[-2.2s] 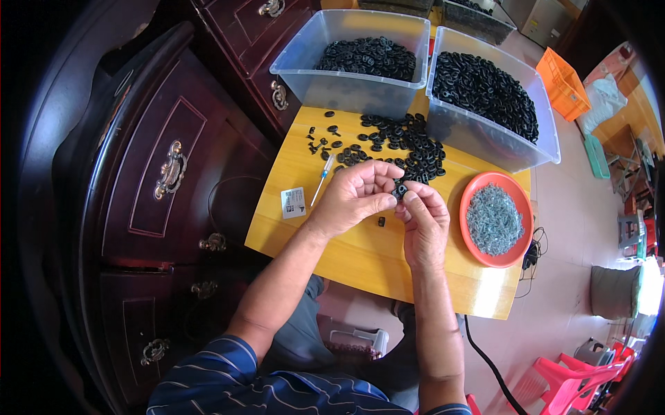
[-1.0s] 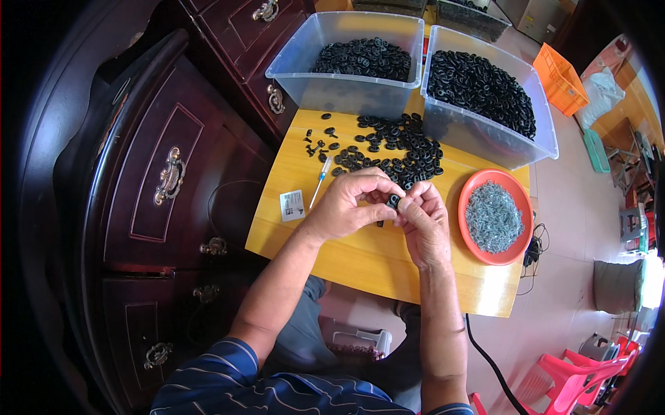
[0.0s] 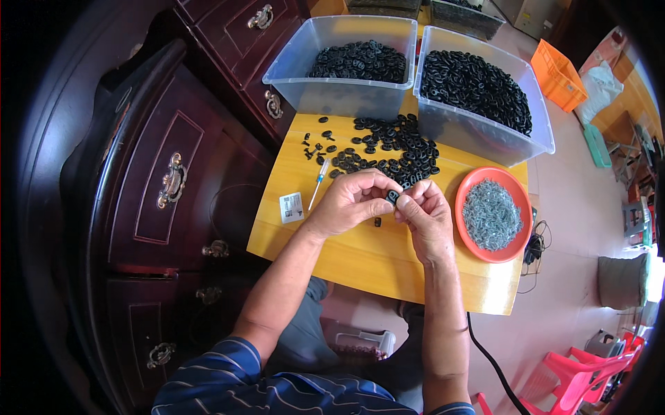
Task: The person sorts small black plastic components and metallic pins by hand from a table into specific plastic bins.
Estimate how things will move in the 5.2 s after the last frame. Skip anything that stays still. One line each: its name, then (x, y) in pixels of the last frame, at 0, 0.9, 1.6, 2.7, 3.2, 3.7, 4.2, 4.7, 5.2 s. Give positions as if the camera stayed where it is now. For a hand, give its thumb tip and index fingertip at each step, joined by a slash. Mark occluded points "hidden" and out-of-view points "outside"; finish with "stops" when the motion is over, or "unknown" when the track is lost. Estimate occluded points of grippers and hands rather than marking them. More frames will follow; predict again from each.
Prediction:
left hand: (394, 207)/(398, 194) (329, 66)/(323, 51) (277, 293)/(271, 286) (297, 295)/(289, 276) (289, 297)/(280, 280) (276, 291)/(268, 280) (286, 288)/(286, 280) (297, 285)/(296, 284) (303, 282)/(299, 273)
right hand: (403, 197)/(416, 196) (415, 191)/(418, 186) (428, 197)/(427, 195) (423, 196)/(422, 193) (420, 196)/(419, 193) (427, 192)/(425, 189) (436, 193)/(434, 190) stops

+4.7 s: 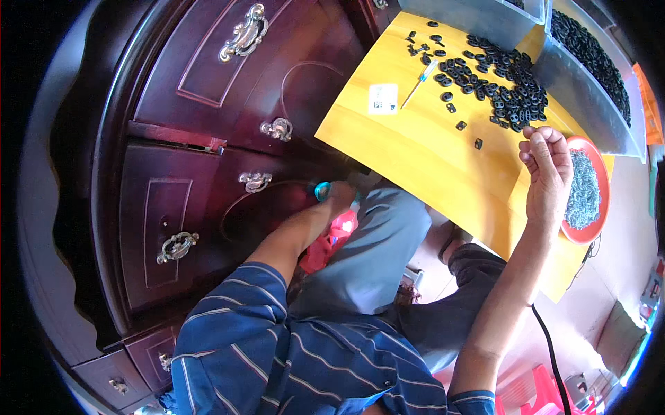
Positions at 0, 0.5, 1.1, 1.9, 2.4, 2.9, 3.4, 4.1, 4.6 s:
left hand: (348, 196)/(347, 194) (356, 195)/(354, 184) (374, 170)/(372, 172) (472, 137)/(478, 129) (485, 151)/(485, 148) (485, 154)/(483, 148) (510, 142)/(511, 140) (507, 131)/(512, 128) (511, 127)/(515, 118)
right hand: (538, 134)/(538, 133) (542, 134)/(542, 133) (576, 147)/(576, 146) (584, 185)/(586, 183) (567, 181)/(574, 177) (571, 181)/(572, 182) (567, 180)/(569, 181) (578, 172)/(581, 173) (534, 136)/(533, 130)

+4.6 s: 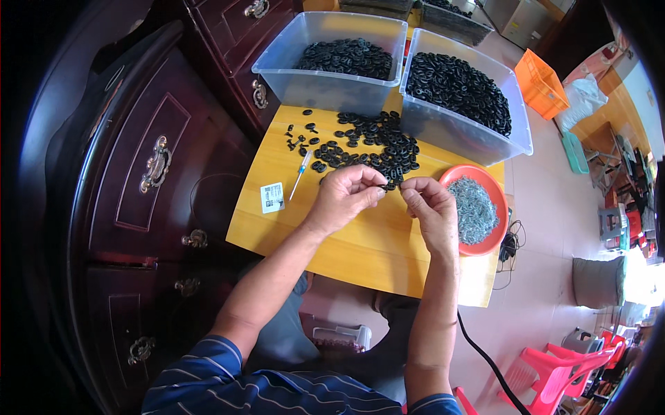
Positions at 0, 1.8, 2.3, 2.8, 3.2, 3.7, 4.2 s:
right hand: (406, 191)/(404, 186) (387, 197)/(395, 188) stops

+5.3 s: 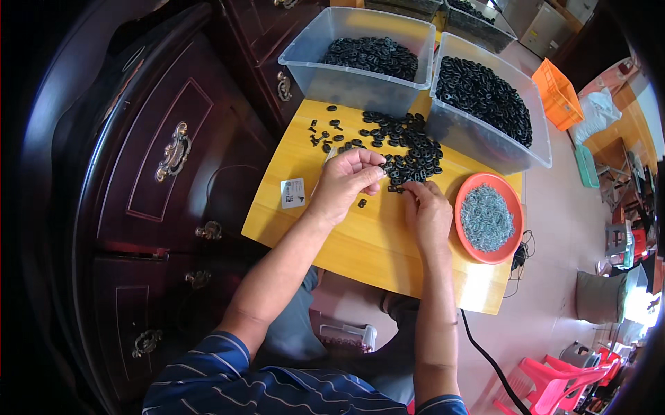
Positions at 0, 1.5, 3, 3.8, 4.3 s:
black oval plastic buckle: hidden (412, 177) (402, 182) (400, 196) (398, 199)
left hand: (380, 170)/(382, 164) (389, 181)/(390, 173) (395, 188)/(395, 178) (399, 209)/(405, 192) (400, 214)/(402, 198)
right hand: (411, 193)/(411, 187) (416, 182)/(418, 176) (407, 189)/(409, 181) (407, 198)/(416, 193) (405, 202)/(413, 199)

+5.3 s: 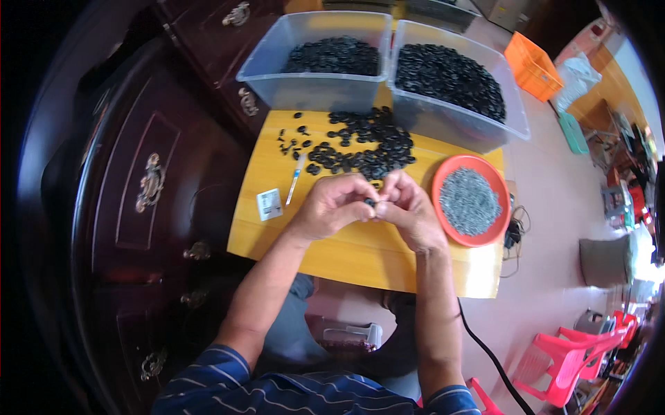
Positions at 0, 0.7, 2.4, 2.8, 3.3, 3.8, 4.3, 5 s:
black oval plastic buckle: (370, 202) (367, 197) (359, 189) stops
left hand: (371, 214)/(373, 203) (371, 209)/(376, 194) (356, 197)/(362, 182) (352, 199)/(357, 184) (359, 200)/(362, 186) (357, 199)/(360, 184) stops
right hand: (373, 207)/(386, 193) (376, 199)/(386, 188) (371, 191)/(383, 181) stops

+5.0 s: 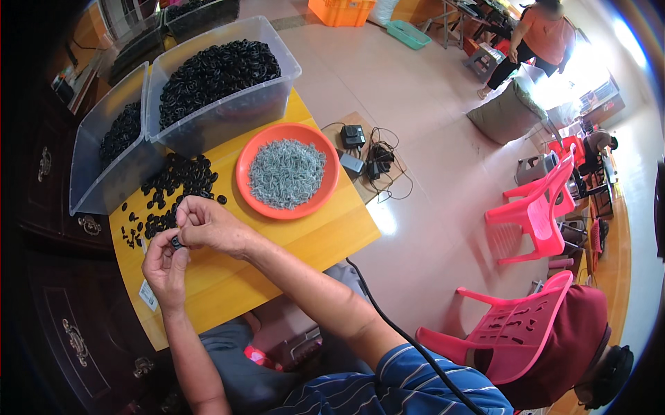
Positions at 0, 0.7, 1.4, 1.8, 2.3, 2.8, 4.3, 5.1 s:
black oval plastic buckle: (176, 242) (190, 234) hidden hidden hidden hidden hidden hidden
left hand: (184, 247)/(177, 231) (198, 242)/(192, 225) (98, 173)/(83, 146) (173, 226)/(170, 216) (177, 219)/(173, 218) (183, 218)/(180, 213) (185, 214)/(188, 215) (186, 219)/(194, 214)
right hand: (181, 236)/(183, 224) (195, 228)/(197, 217) (200, 223)/(202, 218) (214, 189)/(215, 183) (213, 193)/(213, 189) (214, 189)/(215, 187) (213, 220)/(211, 212) (195, 215)/(199, 210)

